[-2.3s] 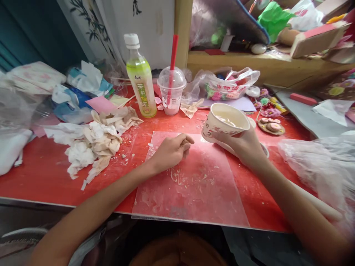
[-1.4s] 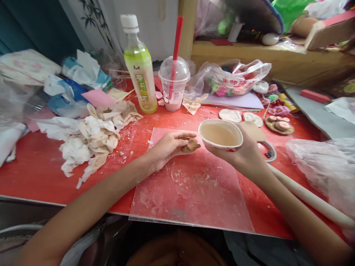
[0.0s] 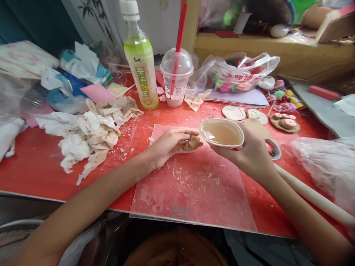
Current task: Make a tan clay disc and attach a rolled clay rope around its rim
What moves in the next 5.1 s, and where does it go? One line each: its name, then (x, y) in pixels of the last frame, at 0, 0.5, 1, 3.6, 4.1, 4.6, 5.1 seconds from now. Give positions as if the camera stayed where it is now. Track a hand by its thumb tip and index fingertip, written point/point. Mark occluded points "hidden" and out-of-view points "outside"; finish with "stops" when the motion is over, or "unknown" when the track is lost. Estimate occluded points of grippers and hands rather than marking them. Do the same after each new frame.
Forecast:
white paper cup: (222, 134) (220, 136) (222, 134) hidden (207, 108) stops
lump of tan clay: (194, 142) (194, 142) (193, 142) (48, 75) (57, 96) (65, 115) (108, 136)
left hand: (194, 137)/(202, 135) (195, 139)/(202, 138) (195, 139)/(200, 135) (67, 82)/(74, 76) (75, 121)/(81, 114) (66, 118)/(66, 113) (102, 128)/(113, 125)

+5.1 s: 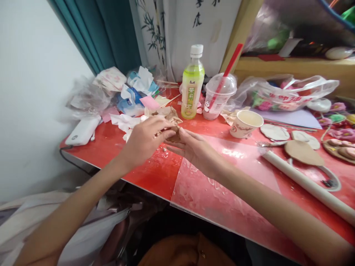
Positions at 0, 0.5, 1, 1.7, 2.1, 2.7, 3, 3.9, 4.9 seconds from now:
lump of tan clay: (174, 134) (181, 137) (180, 138) (180, 140) (182, 141) (224, 141) (251, 161) (253, 146) (246, 150)
white tissue: (124, 122) (124, 118) (185, 126) (174, 122) (127, 114) (126, 128) stops
left hand: (172, 129)/(177, 127) (119, 119)/(118, 120) (177, 138)/(178, 129) (169, 126)/(173, 129) (138, 122)/(132, 119) (235, 148)/(220, 147) (249, 161)/(241, 160) (245, 143)/(251, 145) (255, 160)/(244, 146)
right hand: (179, 129)/(171, 128) (183, 129)/(182, 138) (182, 137)/(174, 137) (183, 131)/(175, 137) (180, 129)/(181, 142) (227, 130)/(228, 145) (254, 150)/(251, 162) (240, 160)/(253, 132) (255, 153)/(244, 143)

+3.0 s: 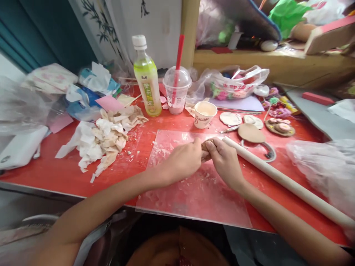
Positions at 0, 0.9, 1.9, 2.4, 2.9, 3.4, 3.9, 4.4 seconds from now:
lump of tan clay: (206, 151) (206, 137) (200, 141) (200, 150) (202, 140) (195, 134) (183, 127) (191, 135)
left hand: (204, 151)/(199, 151) (198, 135)/(205, 136) (208, 149)/(200, 138) (197, 148)/(196, 154) (202, 142)/(202, 131) (195, 138)/(199, 134) (191, 118)/(188, 127) (196, 134)/(193, 141)
right hand: (205, 140)/(205, 152) (198, 151)/(205, 123) (205, 144)/(197, 135) (202, 145)/(202, 153) (210, 136)/(198, 139) (221, 128)/(191, 145) (228, 124)/(199, 139) (225, 126)/(197, 142)

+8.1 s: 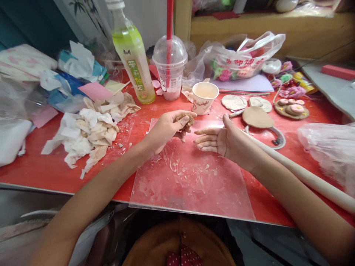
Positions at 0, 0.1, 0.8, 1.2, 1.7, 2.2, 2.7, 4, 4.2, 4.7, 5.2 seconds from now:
lump of tan clay: (187, 124) (188, 120) (182, 119) (183, 115) (187, 121) (186, 121) (179, 113) (184, 124) (191, 126) (198, 142) (206, 140)
left hand: (191, 122)/(197, 122) (194, 125)/(197, 122) (185, 115)/(192, 114) (193, 129)/(194, 102) (196, 125)/(193, 124) (187, 120)/(195, 115) (184, 113)/(185, 108) (183, 124)/(191, 125) (193, 125)/(203, 118) (201, 124)/(206, 123) (207, 130)/(209, 121)
right hand: (226, 112)/(197, 132) (225, 112)/(197, 132) (225, 112)/(197, 134) (224, 112)/(198, 133) (224, 112)/(197, 133) (224, 112)/(197, 133) (224, 112)/(198, 133) (225, 111)/(197, 133) (224, 110)/(195, 130) (197, 142)/(191, 141) (201, 133)/(200, 139)

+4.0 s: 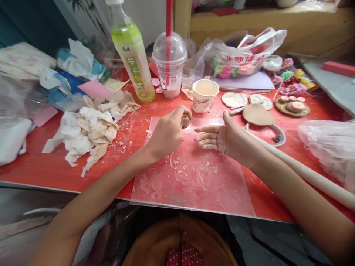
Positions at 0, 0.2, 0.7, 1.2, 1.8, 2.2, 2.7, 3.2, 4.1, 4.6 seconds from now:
lump of tan clay: (185, 121) (191, 123) (199, 140) (206, 137) (209, 143) (182, 113) (208, 127) (212, 127) (185, 115) (212, 123)
left hand: (183, 122)/(192, 122) (193, 123)/(203, 115) (201, 121)/(206, 120) (208, 127)/(209, 119) (213, 147)/(218, 134) (185, 107)/(190, 113) (209, 141)/(218, 112) (205, 132)/(213, 108) (185, 115)/(192, 118) (200, 133)/(219, 107)
right hand: (226, 108)/(197, 130) (224, 107)/(195, 127) (197, 139)/(191, 139) (202, 130)/(201, 136) (235, 107)/(204, 120) (237, 105)/(194, 117) (211, 121)/(204, 120) (209, 124)/(205, 134) (227, 107)/(192, 117) (218, 115)/(206, 115)

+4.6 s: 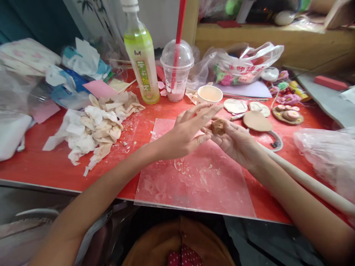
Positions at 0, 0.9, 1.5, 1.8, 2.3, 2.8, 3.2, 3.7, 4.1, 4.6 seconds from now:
lump of tan clay: (218, 127) (205, 134) (201, 125) (197, 127) (199, 121) (193, 122) (208, 122) (197, 121) (192, 118) (190, 108)
left hand: (206, 136)/(226, 113) (201, 134)/(211, 126) (197, 132)/(208, 121) (200, 131)/(200, 123) (203, 132)/(206, 123) (195, 117)/(193, 125) (209, 126)/(216, 118) (199, 117)/(200, 125) (199, 109)/(191, 124) (208, 108)/(198, 111)
right hand: (223, 119)/(212, 119) (231, 111)/(199, 117) (221, 119)/(194, 127) (219, 122)/(188, 135) (211, 128)/(196, 128) (218, 121)/(200, 124) (217, 121)/(196, 124) (213, 127)/(191, 126) (211, 128)/(187, 133) (220, 120)/(202, 127)

